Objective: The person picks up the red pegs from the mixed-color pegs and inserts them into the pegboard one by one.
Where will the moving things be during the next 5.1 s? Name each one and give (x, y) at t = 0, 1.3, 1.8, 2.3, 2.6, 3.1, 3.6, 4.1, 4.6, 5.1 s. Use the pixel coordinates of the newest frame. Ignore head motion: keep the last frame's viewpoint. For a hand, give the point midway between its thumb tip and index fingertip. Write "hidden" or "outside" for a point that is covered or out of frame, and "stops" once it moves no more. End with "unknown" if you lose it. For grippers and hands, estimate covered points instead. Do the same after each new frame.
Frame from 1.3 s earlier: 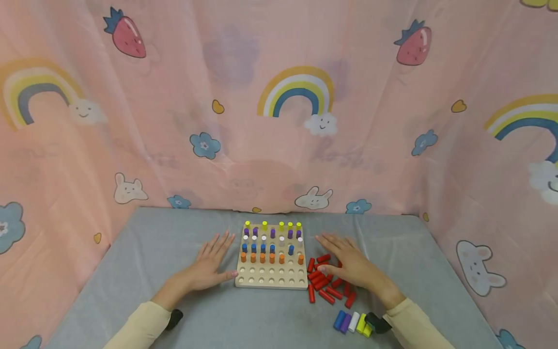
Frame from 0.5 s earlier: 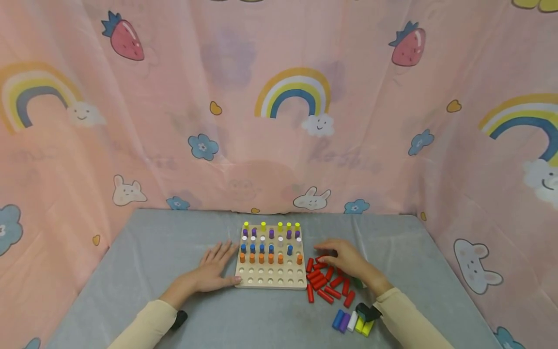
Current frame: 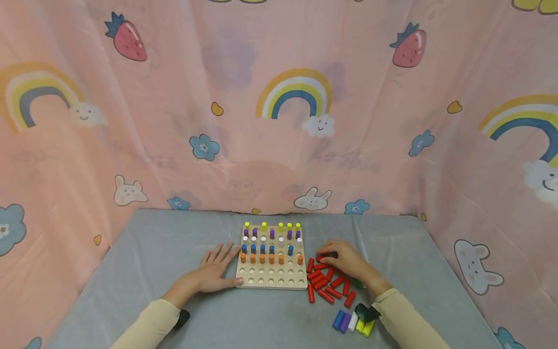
red peg: (323, 258) (322, 255) (320, 255) (315, 259) (312, 261) (305, 263) (297, 266) (290, 266) (280, 265) (270, 265)
right hand: (325, 255) (324, 256) (322, 257) (318, 261) (314, 263) (308, 265) (300, 268) (293, 269) (285, 268) (276, 268)

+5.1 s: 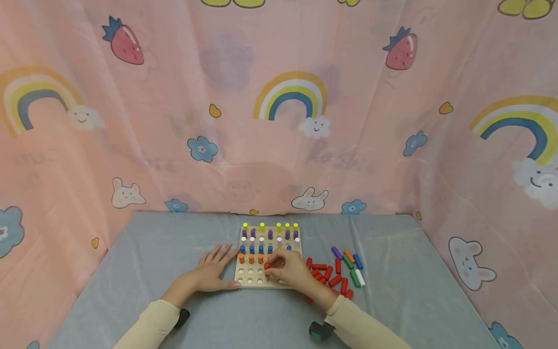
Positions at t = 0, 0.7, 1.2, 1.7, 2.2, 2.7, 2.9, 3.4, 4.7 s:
red peg: (269, 265) (255, 262) (248, 262) (244, 262) (241, 264) stops
right hand: (274, 267) (260, 264) (254, 263) (249, 262) (247, 264) (247, 264) (246, 264) (246, 264) (249, 260)

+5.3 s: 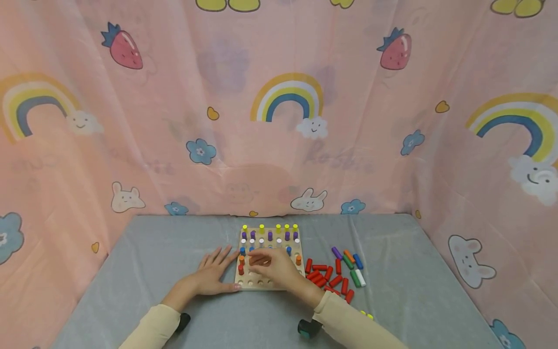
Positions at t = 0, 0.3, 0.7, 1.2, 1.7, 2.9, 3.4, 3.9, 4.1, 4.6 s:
red peg: (320, 268) (320, 268) (320, 268) (320, 268) (320, 268) (320, 268) (319, 267) (318, 267) (317, 264) (312, 259)
right hand: (257, 260) (264, 258) (277, 253) (297, 246) (316, 250) (323, 263) (323, 265) (323, 265) (322, 262) (317, 261)

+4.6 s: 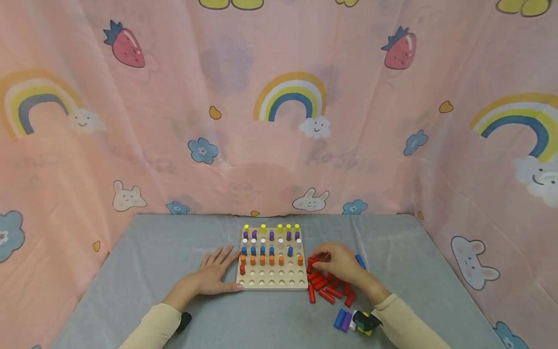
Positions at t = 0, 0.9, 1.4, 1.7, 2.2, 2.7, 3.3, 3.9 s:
red peg: (314, 260) (304, 263) (296, 264) (289, 264) (280, 265) (272, 265) (263, 264) (255, 266)
right hand: (319, 261) (308, 265) (300, 266) (294, 267) (285, 268) (278, 266) (269, 265) (261, 266)

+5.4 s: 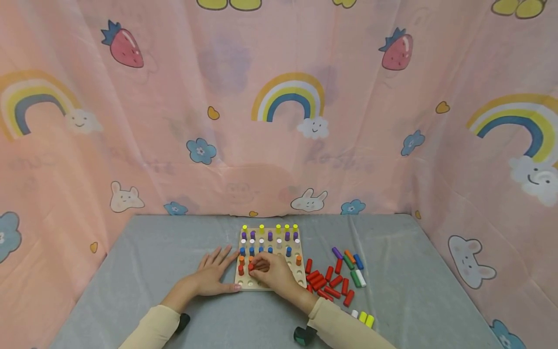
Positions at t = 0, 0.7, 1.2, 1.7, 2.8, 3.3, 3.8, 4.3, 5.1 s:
right hand: (258, 268) (259, 267) (275, 262) (304, 257) (314, 263) stops

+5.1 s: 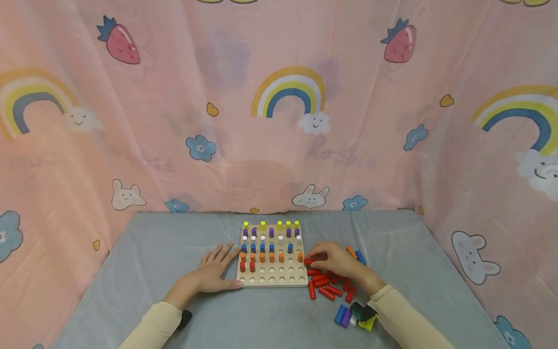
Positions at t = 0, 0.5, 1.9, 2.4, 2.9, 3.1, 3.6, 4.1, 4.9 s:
red peg: (310, 261) (303, 264) (274, 262) (269, 261) (265, 261) (264, 261) (263, 263) stops
right hand: (314, 261) (307, 265) (279, 263) (274, 262) (271, 262) (271, 262) (269, 263) (269, 265) (272, 261)

